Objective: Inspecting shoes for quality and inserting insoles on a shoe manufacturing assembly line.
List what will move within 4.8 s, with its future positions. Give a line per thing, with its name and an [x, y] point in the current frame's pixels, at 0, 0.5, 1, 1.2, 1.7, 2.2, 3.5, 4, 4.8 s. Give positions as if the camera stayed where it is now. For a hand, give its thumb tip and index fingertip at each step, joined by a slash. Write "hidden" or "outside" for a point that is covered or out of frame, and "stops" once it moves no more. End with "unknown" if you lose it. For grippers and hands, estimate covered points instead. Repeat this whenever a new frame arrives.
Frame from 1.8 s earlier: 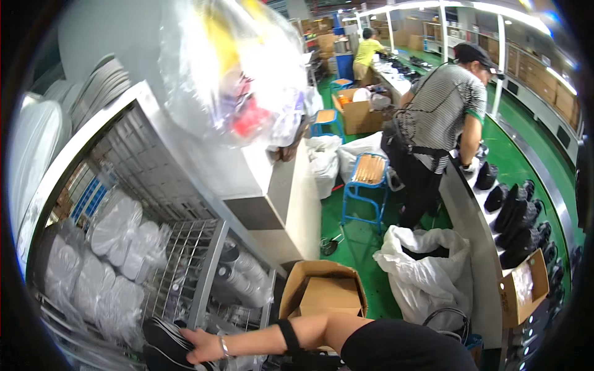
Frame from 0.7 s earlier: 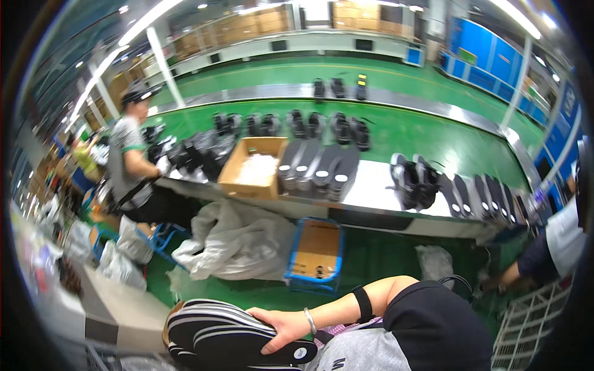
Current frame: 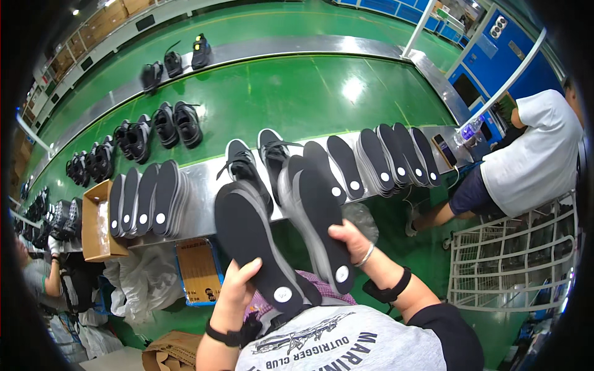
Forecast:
stack of black insoles: [252, 243] [338, 171] [312, 179] [310, 177] [306, 173] [315, 168] [315, 168] [315, 168] [310, 155]
stack of black insoles: [316, 221] [374, 189] [356, 143] [334, 152] [335, 145] [350, 132] [348, 161] [360, 158] [345, 146]
left hand: [259, 262]/[260, 242] [343, 176]/[335, 176] [318, 185]/[302, 184] [313, 181]/[296, 185] [305, 177]/[295, 175] [329, 120]/[311, 114] [326, 169]/[341, 149] [347, 165]/[356, 136] [335, 171]/[314, 153]
right hand: [329, 233]/[316, 218] [385, 197]/[383, 191] [366, 152]/[365, 145] [338, 155]/[344, 151] [339, 167]/[357, 143] [352, 167]/[365, 138] [349, 198]/[364, 171] [359, 178]/[369, 159] [330, 177]/[331, 164]

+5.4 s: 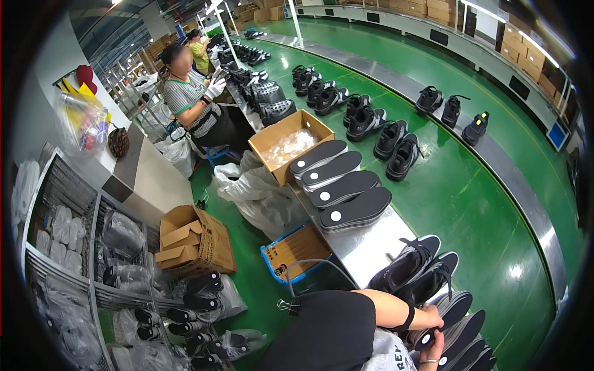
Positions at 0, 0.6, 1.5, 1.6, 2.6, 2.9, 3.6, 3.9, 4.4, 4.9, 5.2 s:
stack of black insoles: [445, 317] [439, 315] [436, 309] [436, 317] [444, 319] stops
black and grey sneaker (right foot): [432, 279] [432, 279] [432, 279] [432, 279] [426, 280] [417, 287] [425, 283] [426, 280] [423, 273] [429, 273] [432, 276]
single black insole: hidden hidden hidden hidden [467, 334] [422, 335] [408, 315] [415, 295] [414, 298] [413, 301] [412, 303]
left hand: [438, 327]/[430, 309] [412, 327]/[432, 298] [432, 318]/[425, 315] [429, 327]/[422, 319] [424, 283]/[432, 279] [435, 279]/[437, 274] [437, 287]/[436, 279] [439, 278]/[434, 271] [440, 284]/[435, 277] [437, 279]/[434, 272] [436, 279]/[432, 272]
right hand: [438, 330]/[434, 324] [442, 317]/[455, 319] [426, 337]/[444, 330] [442, 339]/[459, 336] [452, 346]/[465, 350] [424, 336]/[416, 340] [410, 310]/[404, 315] [403, 307]/[415, 308] [409, 306]/[409, 306] [405, 313]/[406, 311] [395, 324]/[401, 320]

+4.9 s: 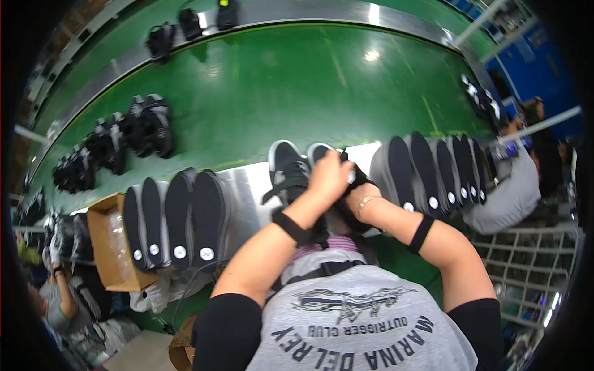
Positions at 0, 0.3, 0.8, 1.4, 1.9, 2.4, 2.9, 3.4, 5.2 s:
black and grey sneaker (left foot): [291, 181] [291, 181] [291, 181] [296, 188] [297, 185] [291, 187] [294, 188] [299, 190] [304, 193]
single black insole: hidden hidden hidden [399, 164] [408, 158] [330, 210] [308, 196] [318, 201] [323, 202]
left hand: [349, 163]/[337, 159] [348, 163]/[336, 161] [324, 196]/[314, 185] [306, 209]/[309, 196] [311, 204]/[311, 191] [309, 173]/[305, 174] [300, 169]/[302, 167] [303, 169]/[305, 167] [308, 175]/[310, 173]
right hand: [361, 209]/[359, 206] [370, 232]/[367, 219] [369, 218]/[369, 212] [390, 186]/[405, 175] [409, 182]/[417, 176] [355, 233]/[356, 228] [329, 211]/[329, 206] [340, 218]/[341, 212] [345, 228]/[338, 216]

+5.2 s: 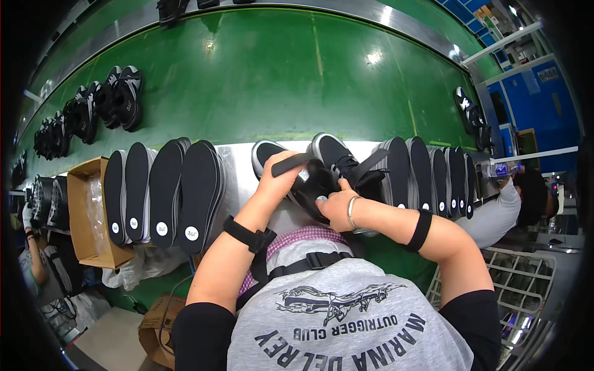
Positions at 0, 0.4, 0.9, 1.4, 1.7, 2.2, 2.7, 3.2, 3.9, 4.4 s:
black and grey sneaker (right foot): [344, 167] [344, 167] [344, 167] [344, 167] [344, 167] [339, 177] [349, 176] [341, 167] [300, 81] [300, 81]
black and grey sneaker (left foot): [297, 180] [294, 177] [293, 170] [290, 174] [289, 174] [290, 170] [290, 170] [281, 164] [259, 72] [248, 75]
left hand: [306, 162]/[308, 160] [309, 177]/[314, 169] [308, 173]/[312, 162] [293, 152]/[300, 149] [294, 157]/[300, 155] [338, 198]/[333, 170] [80, 176]/[70, 174] [338, 195]/[320, 157] [271, 77]/[265, 53] [287, 206]/[278, 192]
right hand: [336, 220]/[329, 208] [336, 213]/[328, 199] [335, 224]/[321, 201] [306, 187]/[310, 180] [300, 171]/[307, 170] [354, 196]/[353, 196] [374, 222]/[377, 209] [342, 225]/[345, 207] [353, 220]/[356, 203] [410, 188]/[427, 169]

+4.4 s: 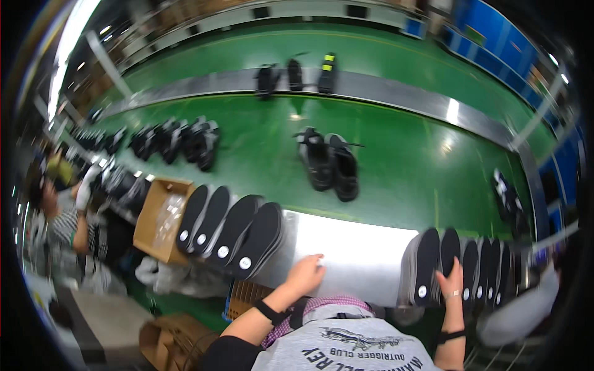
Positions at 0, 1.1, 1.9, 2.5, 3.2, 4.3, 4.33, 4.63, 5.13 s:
black and grey sneaker (left foot): [316, 160] [331, 159] [334, 171] [334, 171] hidden hidden hidden hidden hidden
left hand: [324, 267]/[321, 256] [334, 173]/[327, 170] [328, 332]/[321, 323] outside unknown
right hand: [439, 274]/[458, 256] [449, 297]/[455, 286] [363, 330]/[355, 322] outside unknown

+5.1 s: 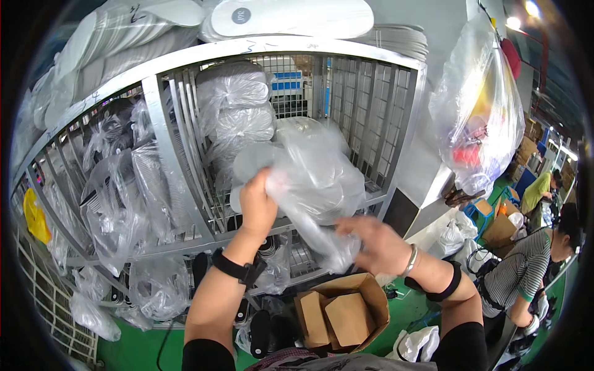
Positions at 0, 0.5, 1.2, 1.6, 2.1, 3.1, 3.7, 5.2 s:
clear plastic bag of white insoles: [308, 184] [288, 175] [271, 164] [269, 169] [261, 173] [264, 176] [260, 178] [256, 177]
left hand: [282, 183]/[280, 168] [303, 135]/[300, 135] [214, 110]/[209, 113] [245, 130]/[231, 137] [234, 148]/[209, 118] [237, 126]/[232, 131] [238, 138]/[234, 147] [238, 179]/[203, 168]
right hand: [349, 252]/[339, 224] [305, 157]/[311, 136] [334, 120]/[332, 120] [288, 125]/[290, 118] [292, 130]/[294, 127] [267, 122]/[263, 121] [258, 129]/[250, 117] [290, 166]/[303, 169]

